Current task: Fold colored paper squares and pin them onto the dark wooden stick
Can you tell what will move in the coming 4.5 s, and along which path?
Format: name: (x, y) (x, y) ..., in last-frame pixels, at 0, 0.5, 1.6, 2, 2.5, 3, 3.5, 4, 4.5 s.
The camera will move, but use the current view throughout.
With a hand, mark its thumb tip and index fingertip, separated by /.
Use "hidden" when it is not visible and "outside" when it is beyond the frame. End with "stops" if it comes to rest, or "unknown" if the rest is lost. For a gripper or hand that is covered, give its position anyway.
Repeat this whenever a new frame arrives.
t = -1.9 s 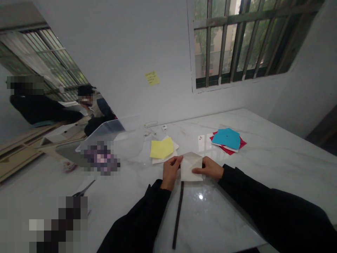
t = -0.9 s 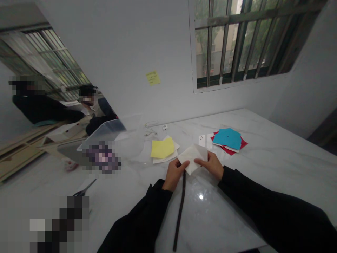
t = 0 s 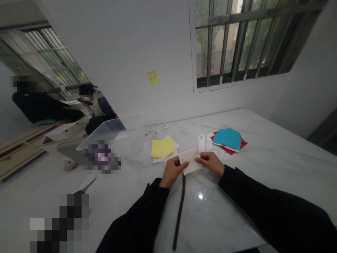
white paper square: (190, 161) (191, 161) (192, 162) (192, 163) (192, 167) (186, 159) (182, 155) (180, 156) (183, 159)
left hand: (190, 162)/(189, 157) (191, 163)/(190, 159) (192, 163)/(192, 162) (191, 162)/(192, 162) (193, 165)/(193, 163) (187, 159)/(186, 159) (181, 156)/(180, 154) (179, 156)/(179, 155) (181, 159)/(182, 157)
right hand: (196, 159)/(196, 163) (195, 160)/(199, 164) (194, 162)/(193, 164) (194, 164)/(193, 164) (198, 154)/(200, 163) (195, 165)/(195, 173) (200, 153)/(199, 154) (202, 139)/(202, 138) (202, 140)/(202, 140)

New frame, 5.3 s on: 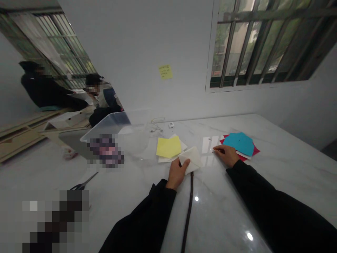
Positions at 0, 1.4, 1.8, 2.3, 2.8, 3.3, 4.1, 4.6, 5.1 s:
right hand: (215, 150)/(213, 149) (212, 151)/(212, 153) (207, 153)/(206, 151) (197, 162)/(197, 162) (196, 163)/(195, 163) (196, 162)/(196, 163) (196, 161)/(195, 156) (196, 161)/(196, 158) (196, 162)/(197, 159)

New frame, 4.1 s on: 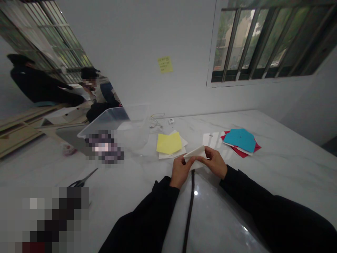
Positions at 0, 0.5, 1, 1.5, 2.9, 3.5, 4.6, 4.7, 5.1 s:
white paper square: (196, 157) (196, 157) (196, 158) (196, 158) (209, 155) (211, 156) (210, 150) (206, 147) (195, 138)
dark wooden stick: (191, 207) (191, 207) (191, 207) (191, 207) (180, 188) (183, 184) (182, 191) (181, 189) (178, 185)
small metal pin: hidden hidden hidden hidden hidden hidden hidden (208, 146) (195, 138)
left hand: (196, 157)/(196, 156) (197, 157)/(196, 157) (197, 157)/(196, 156) (196, 157)/(195, 156) (197, 158)/(197, 156) (200, 161)/(200, 158) (202, 166)/(202, 163) (198, 162)/(199, 160) (188, 155)/(187, 152)
right hand: (197, 157)/(196, 152) (197, 158)/(197, 155) (197, 158)/(198, 155) (196, 158)/(198, 156) (209, 155)/(209, 155) (210, 153)/(209, 153) (212, 150)/(209, 142) (213, 147)/(212, 137) (208, 168)/(211, 178)

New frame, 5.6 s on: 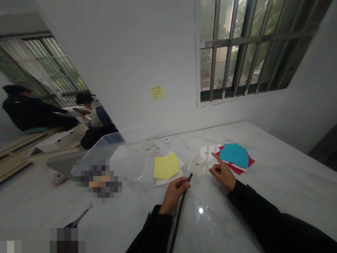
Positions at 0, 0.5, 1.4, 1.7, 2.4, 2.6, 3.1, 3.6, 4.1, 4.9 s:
white paper square: (197, 164) (196, 164) (193, 161) (201, 167) (196, 163) (197, 162) (194, 161) (191, 158) (192, 165) (186, 178)
dark wooden stick: (179, 214) (177, 210) (178, 211) (178, 214) (178, 214) (180, 212) (180, 212) (180, 212) (203, 227) (195, 231)
small metal pin: (197, 164) (196, 164) (194, 161) (201, 167) (196, 163) (198, 162) (195, 161) (191, 158) (192, 165) (186, 178)
left hand: (190, 183)/(190, 180) (189, 182)/(189, 179) (188, 180)/(188, 177) (192, 186)/(193, 183) (190, 182)/(190, 178) (190, 182)/(190, 179) (189, 181)/(189, 178) (188, 179)/(188, 177) (192, 182)/(193, 181) (185, 178)/(188, 175)
right hand: (210, 169)/(210, 156) (214, 178)/(213, 182) (212, 169)/(210, 162) (218, 162)/(222, 150) (214, 167)/(212, 158) (212, 204)/(203, 199) (207, 175)/(205, 169) (210, 226)/(206, 229) (198, 208)/(195, 214) (195, 185)/(191, 188)

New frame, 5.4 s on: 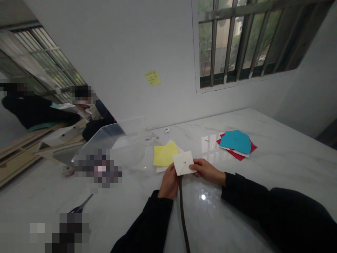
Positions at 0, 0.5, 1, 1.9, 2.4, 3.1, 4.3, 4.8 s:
white paper square: (184, 163) (185, 162) (185, 164) (187, 168) (187, 170) (187, 169) (186, 167) (190, 164)
dark wooden stick: (182, 211) (176, 214) (174, 215) (176, 218) (176, 220) (177, 220) (177, 218) (174, 223)
left hand: (182, 164)/(184, 162) (178, 161)/(180, 163) (184, 164)/(185, 163) (187, 166)/(187, 165) (187, 167)/(187, 166) (185, 167)/(185, 165) (185, 166)/(186, 164) (191, 168)/(190, 165)
right hand: (189, 167)/(188, 168) (191, 165)/(191, 167) (190, 167)/(191, 170) (190, 168)/(189, 166) (190, 169)/(190, 168) (207, 155)/(207, 156) (202, 155)/(201, 150) (201, 165)/(202, 150)

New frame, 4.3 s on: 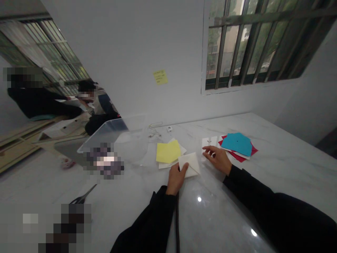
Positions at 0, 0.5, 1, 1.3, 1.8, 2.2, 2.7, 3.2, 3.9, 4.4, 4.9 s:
white paper square: (189, 164) (193, 161) (194, 158) (194, 159) (198, 159) (200, 164) (204, 165) (205, 168) (233, 142) (239, 142) (239, 142)
dark wooden stick: (177, 213) (175, 216) (176, 217) (175, 217) (171, 217) (171, 216) (170, 216) (171, 215) (173, 215) (193, 209) (197, 207)
left hand: (188, 163)/(188, 162) (193, 165)/(192, 163) (184, 159)/(185, 169) (186, 160)/(185, 168) (190, 166)/(189, 168) (196, 175)/(195, 170) (194, 173)/(195, 168) (193, 169)/(192, 165) (190, 169)/(191, 162) (188, 166)/(188, 157) (177, 161)/(178, 156)
right hand: (205, 154)/(203, 149) (203, 163)/(204, 149) (208, 161)/(205, 157) (210, 163)/(199, 156) (209, 156)/(205, 149) (209, 155)/(207, 149) (211, 156)/(207, 151) (208, 160)/(203, 160) (228, 153)/(229, 143) (222, 149)/(221, 142) (216, 155)/(213, 152)

